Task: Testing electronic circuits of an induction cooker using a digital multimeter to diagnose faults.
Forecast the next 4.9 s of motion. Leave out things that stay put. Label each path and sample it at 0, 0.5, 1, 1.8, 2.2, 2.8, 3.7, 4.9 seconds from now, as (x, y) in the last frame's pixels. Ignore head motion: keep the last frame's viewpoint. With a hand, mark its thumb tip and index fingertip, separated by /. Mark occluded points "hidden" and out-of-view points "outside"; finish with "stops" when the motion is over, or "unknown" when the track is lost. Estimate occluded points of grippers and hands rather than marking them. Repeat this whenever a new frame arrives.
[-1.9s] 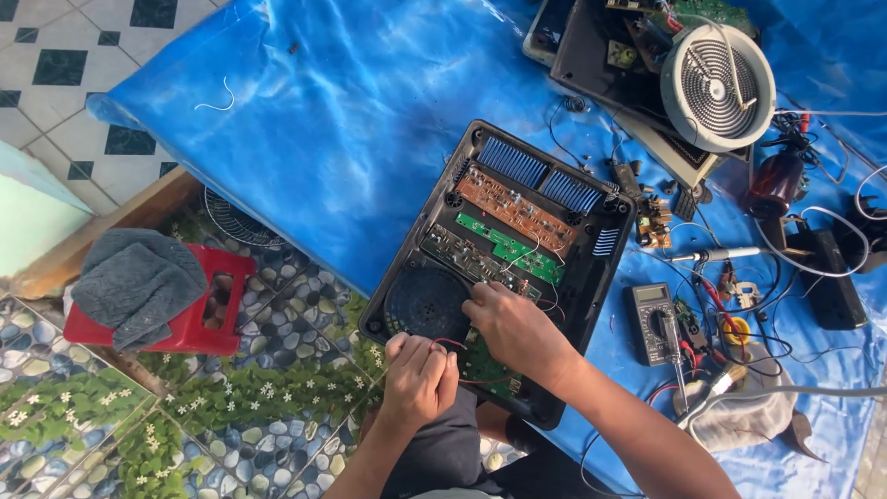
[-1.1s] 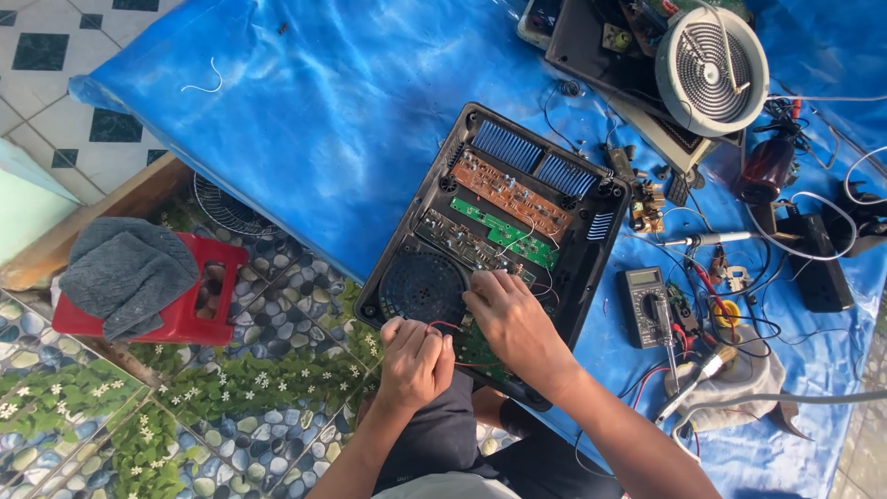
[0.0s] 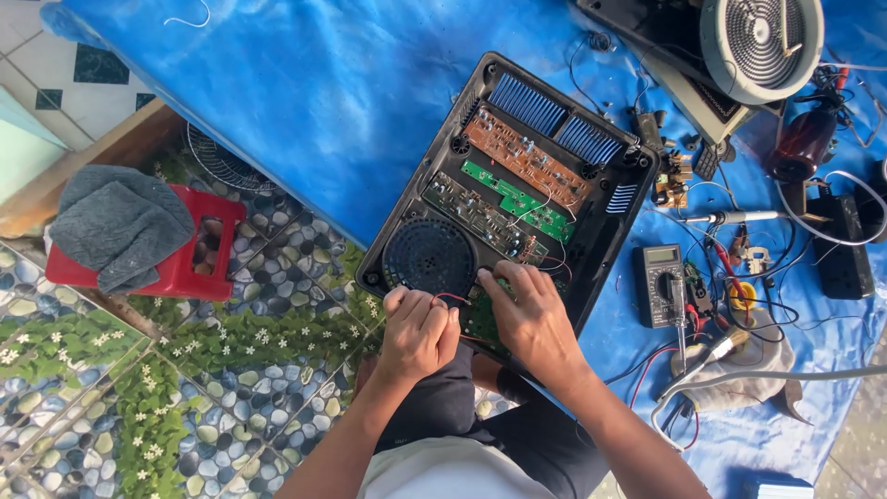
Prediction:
red and black connector wire: (450, 297) (449, 297) (451, 290) (505, 339) (536, 366) (539, 282) (515, 300) (541, 315)
left hand: (456, 311)/(444, 323) (455, 310)/(443, 322) (458, 305)/(445, 323) (522, 334)/(501, 346) (531, 346)/(511, 354) (456, 309)/(465, 295) (486, 294)/(488, 271) (472, 294)/(492, 275)
right hand: (495, 290)/(481, 279) (507, 282)/(498, 283) (503, 289)/(497, 282) (526, 310)/(514, 307) (537, 301)/(526, 305) (600, 241)/(598, 237) (494, 181)/(498, 175) (537, 273)/(527, 264)

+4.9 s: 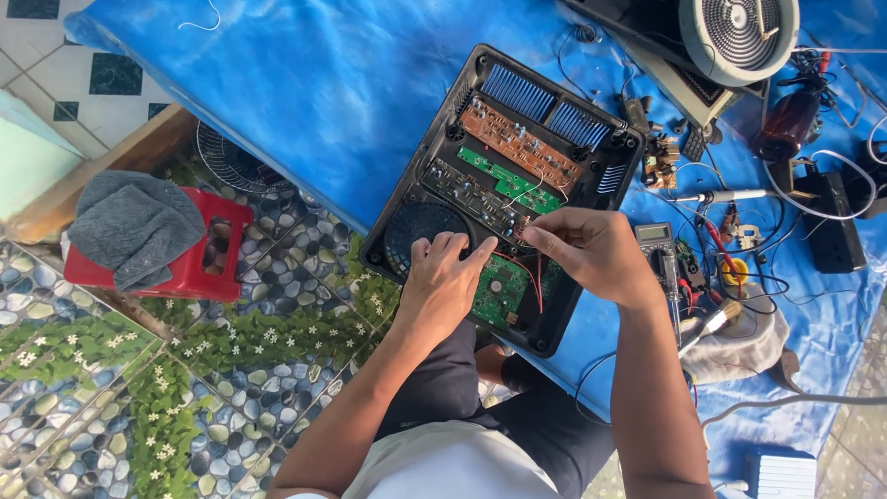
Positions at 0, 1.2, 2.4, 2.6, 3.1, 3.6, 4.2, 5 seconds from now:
red and black connector wire: (535, 274) (516, 246) (529, 253) (530, 254) (534, 254) (532, 255) (536, 251) (546, 249)
left hand: (472, 265)/(489, 246) (476, 268)/(489, 241) (478, 266)/(473, 223) (478, 265)/(472, 222) (478, 265)/(470, 222) (477, 266)/(470, 222) (476, 268)/(470, 224) (381, 241)/(369, 207)
right hand: (530, 235)/(521, 227) (503, 162)/(501, 159) (503, 183)/(496, 175) (503, 182)/(495, 176) (500, 182)/(491, 177) (490, 187)/(477, 180) (512, 169)/(498, 162) (594, 290)/(588, 275)

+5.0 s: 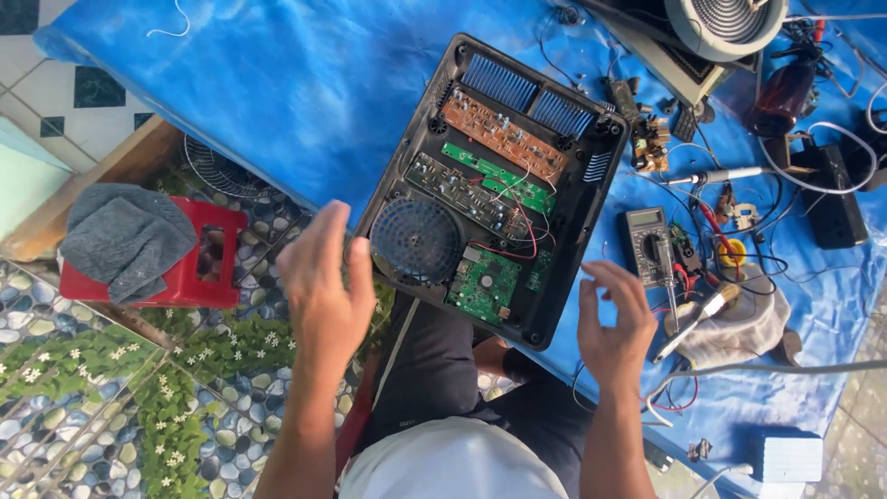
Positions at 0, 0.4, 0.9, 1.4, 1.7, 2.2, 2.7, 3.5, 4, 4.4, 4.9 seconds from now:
black cooker base with circuit boards: (491, 190) (493, 185) (488, 185) (460, 156) (415, 126) (334, 66) stops
round coil heating element: (725, 11) (725, 11) (725, 11) (725, 11) (725, 11) (725, 11) (725, 11) outside (875, 24) (655, 197) (546, 271)
left hand: (365, 241)/(351, 207) (365, 238)/(355, 205) (361, 241)/(358, 204) (348, 256)/(316, 213) (349, 259)/(307, 216) (372, 294)/(381, 291) (453, 322)/(411, 293) (452, 315)/(413, 288) (459, 321)/(418, 288) (455, 324)/(413, 290) (454, 330)/(412, 296)
right hand: (588, 279)/(581, 264) (557, 327)/(564, 304) (561, 324)/(576, 301) (534, 291)/(552, 263) (484, 256)/(505, 225) (410, 179)/(428, 152) (737, 50)/(717, 63) (758, 29)/(737, 44) (808, 103)/(779, 130) (674, 250)/(655, 262) (602, 299)/(586, 306)

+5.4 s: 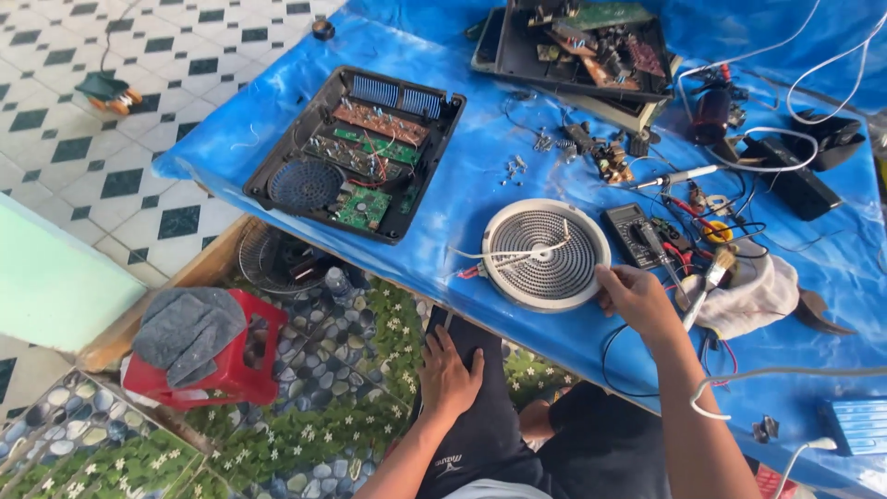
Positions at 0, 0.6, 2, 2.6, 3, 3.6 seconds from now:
left hand: (480, 349)/(438, 325) (480, 348)/(438, 326) (481, 349)/(439, 327) (479, 347)/(437, 328) (478, 344)/(435, 324) (436, 326)/(396, 323)
right hand: (598, 266)/(599, 283) (532, 266)/(529, 238) (599, 276)/(625, 262) (649, 320)/(661, 299) (659, 398)/(657, 376) (593, 453)/(588, 428)

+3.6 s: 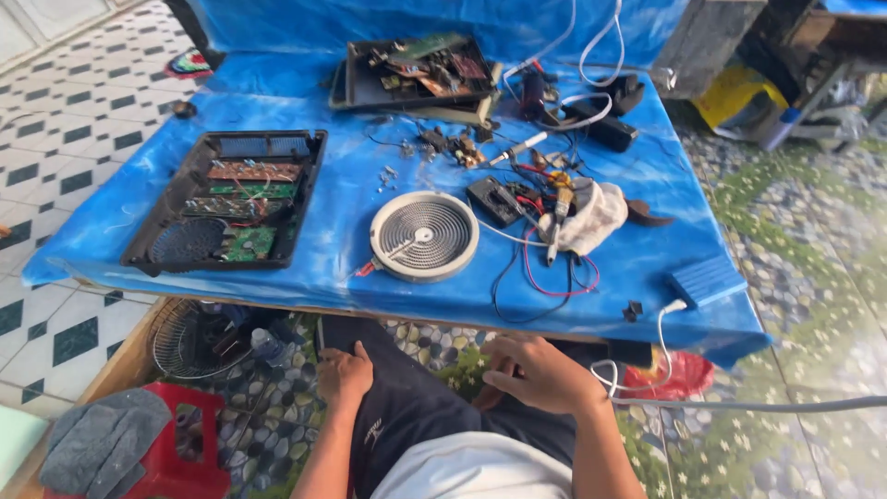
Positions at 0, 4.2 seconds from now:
right hand: (487, 377)/(482, 361) (454, 260)/(488, 243)

